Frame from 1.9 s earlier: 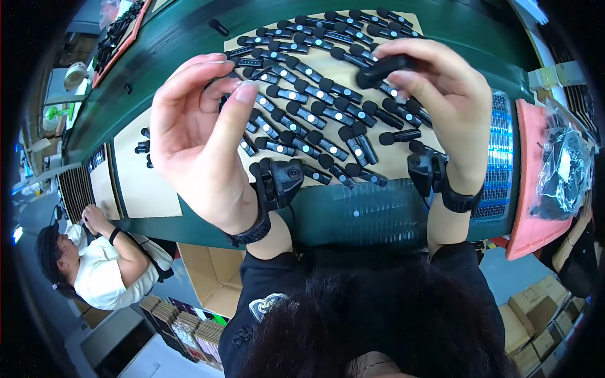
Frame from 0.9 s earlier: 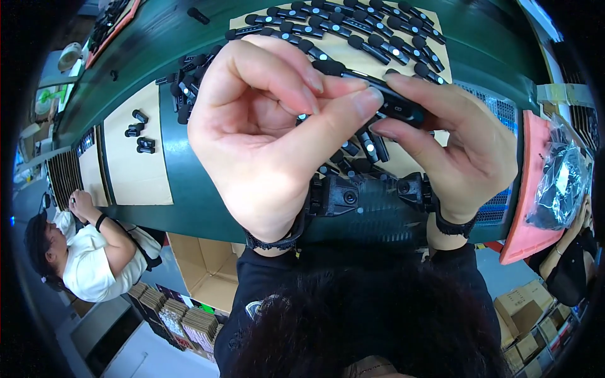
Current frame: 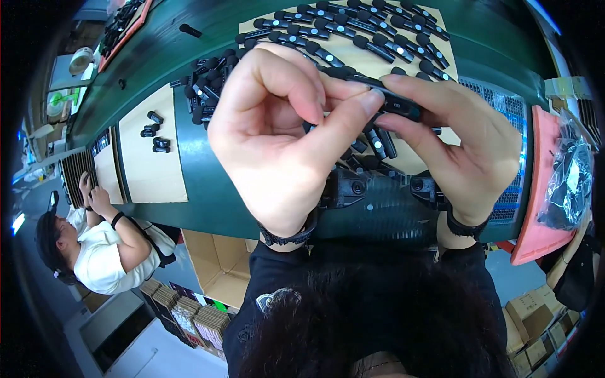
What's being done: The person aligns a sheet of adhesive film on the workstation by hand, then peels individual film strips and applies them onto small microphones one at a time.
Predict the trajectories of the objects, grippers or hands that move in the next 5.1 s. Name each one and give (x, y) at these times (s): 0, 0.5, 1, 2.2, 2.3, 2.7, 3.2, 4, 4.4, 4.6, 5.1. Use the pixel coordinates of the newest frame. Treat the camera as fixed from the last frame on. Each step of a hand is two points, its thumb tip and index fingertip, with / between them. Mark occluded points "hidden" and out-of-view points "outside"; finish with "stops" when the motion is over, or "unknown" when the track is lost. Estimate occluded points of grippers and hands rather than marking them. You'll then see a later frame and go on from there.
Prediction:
small black microphone: (380, 94) (383, 98) (397, 98) outside (249, 4) (152, 125) stops
clear adhesive film sheet: (386, 210) (386, 210) (386, 210) (386, 210) (386, 210) (386, 210) (387, 199) (396, 209) (396, 254) (406, 239) (386, 199)
left hand: (372, 107)/(304, 114) (373, 103)/(326, 102) (379, 95)/(374, 75) outside outside (327, 147)/(324, 121) (371, 252)/(390, 226) (344, 247)/(326, 220) (332, 273)/(340, 275) (328, 257)/(337, 262) (340, 230)/(343, 229)
right hand: (394, 119)/(399, 79) (397, 118)/(402, 82) (424, 110)/(423, 77) (458, 50)/(450, 28) (474, 50)/(465, 27) (488, 54)/(484, 34) (560, 141)/(551, 107) (441, 256)/(435, 251) (441, 276)/(440, 272) (448, 256)/(450, 252) (429, 226)/(428, 222)

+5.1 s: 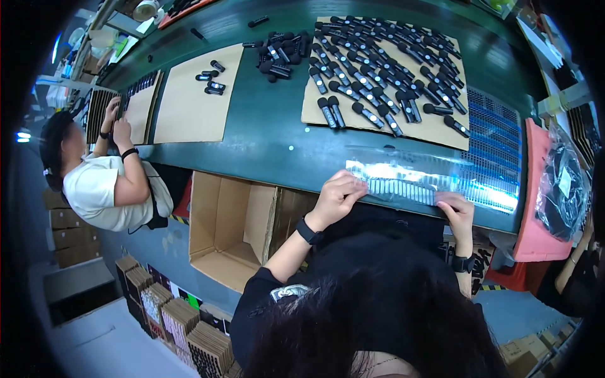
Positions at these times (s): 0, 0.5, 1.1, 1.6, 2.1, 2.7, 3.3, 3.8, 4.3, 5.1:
clear adhesive film sheet: (405, 175) (402, 174) (403, 168) (408, 164) (401, 167) (403, 168) (403, 167) (399, 172) (395, 176) (517, 150)
left hand: (363, 192)/(366, 190) (359, 180)/(359, 180) (359, 172)/(357, 176) (367, 179)/(356, 182) (368, 179)/(354, 182) (397, 220)/(404, 193) (380, 216)/(384, 191) (346, 215)/(349, 194) (337, 201)/(327, 180) (482, 157)/(495, 116)
right hand: (440, 205)/(439, 201) (441, 194)/(438, 191) (441, 178)/(437, 178) (429, 181)/(445, 190) (424, 183)/(441, 190) (428, 184)/(444, 174) (409, 217)/(409, 188) (433, 222)/(439, 197) (444, 221)/(458, 193) (529, 198)/(533, 195)

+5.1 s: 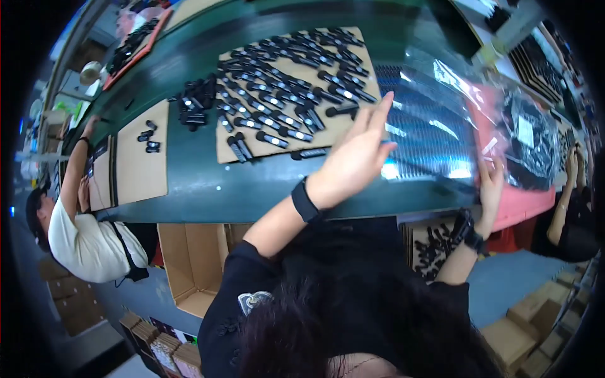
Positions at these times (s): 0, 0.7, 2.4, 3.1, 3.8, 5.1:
clear adhesive film sheet: (442, 118) (436, 112) (329, 57) stops
small black microphone: (365, 118) (365, 118) (365, 118) (365, 118) (352, 82) (351, 79)
narrow film strip: hidden hidden (305, 37) (293, 41) (325, 26) (339, 37)
left hand: (390, 143)/(390, 94) (393, 150)/(398, 143) (286, 53)/(284, 45) (274, 61)/(271, 45) (330, 90)/(319, 40) (346, 87)/(334, 45)
right hand: (481, 162)/(485, 157) (421, 135)/(430, 118) outside (373, 132)/(372, 115) (366, 102)/(364, 78) (360, 99)/(359, 74)

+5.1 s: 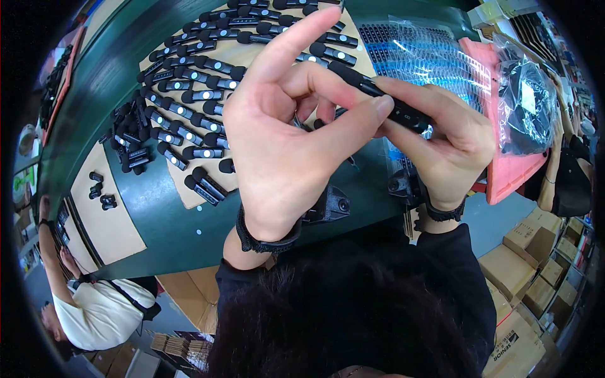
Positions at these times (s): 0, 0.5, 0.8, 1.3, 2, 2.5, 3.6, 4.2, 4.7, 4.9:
small black microphone: (380, 95) (392, 109) (383, 104) (313, 60) outside outside hidden hidden hidden hidden
small black microphone: outside outside outside outside outside (336, 42) (328, 76) (335, 77) (329, 71) (335, 81)
narrow film strip: (342, 5) (346, 10) (350, 8) outside (281, 84) (332, 88) hidden hidden hidden hidden
left hand: (369, 109)/(327, 18) (366, 105)/(322, 17) (357, 92)/(329, 6) (313, 65)/(280, 4) (269, 93)/(257, 84) (309, 107)/(292, 105) (328, 72)/(314, 76) (336, 100)/(314, 81) (331, 92)/(312, 79) (333, 101)/(316, 92)
right hand: (383, 116)/(388, 78) (385, 121)/(387, 82) (385, 116)/(382, 82) (350, 51)/(327, 42) (326, 2)/outside (361, 55)/(346, 25) (361, 98)/(357, 55) (370, 104)/(364, 59) (363, 97)/(359, 54) (359, 104)/(358, 62)

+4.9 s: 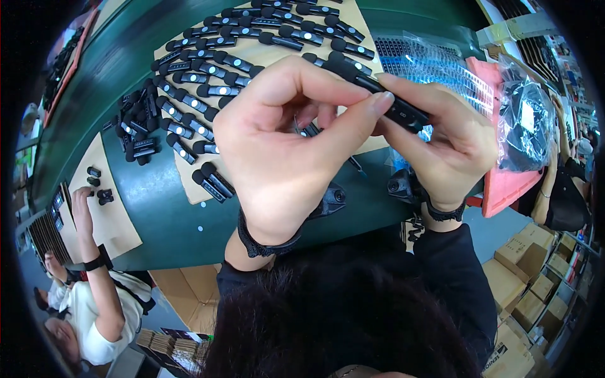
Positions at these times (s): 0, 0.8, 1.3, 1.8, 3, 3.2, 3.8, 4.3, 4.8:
small black microphone: (380, 93) (382, 272) hidden hidden (408, 87) (404, 90) (403, 76) (379, 53) outside
left hand: (365, 110)/(355, 99) (379, 270)/(374, 259) (381, 255)/(372, 246) (401, 234)/(386, 219) (382, 94)/(387, 48) (382, 92)/(387, 51) (379, 86)/(380, 55) (371, 55)/(365, 37) (288, 32)/(269, 6)
right hand: (384, 114)/(390, 77) (374, 273)/(373, 263) (376, 255)/(376, 248) (394, 228)/(393, 217) (408, 106)/(405, 65) (406, 109)/(400, 67) (411, 95)/(409, 54) (406, 62)/(389, 35) outside

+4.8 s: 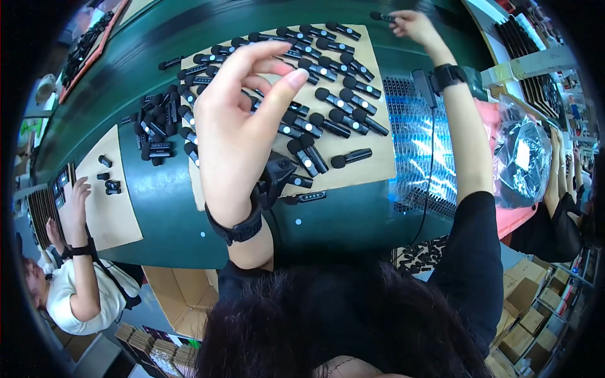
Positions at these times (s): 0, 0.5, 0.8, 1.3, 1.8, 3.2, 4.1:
small black microphone: (385, 17) (370, 20) (354, 24) hidden hidden hidden hidden
small black microphone: (343, 30) (335, 29) (360, 15) (339, 91) (363, 107) (398, 98) (398, 23)
left hand: (301, 76)/(288, 49) (298, 89)/(293, 59) (299, 104)/(293, 62) (324, 124)/(293, 50) (335, 118)/(310, 43) (324, 100)/(325, 84) (260, 75)/(254, 51)
right hand: (396, 19)/(390, 13) (342, 31)/(340, 20) (388, 7)/(370, 3) (360, 99)/(348, 66) (353, 137)/(367, 86) (352, 119)/(355, 84) (381, 32)/(386, 27)

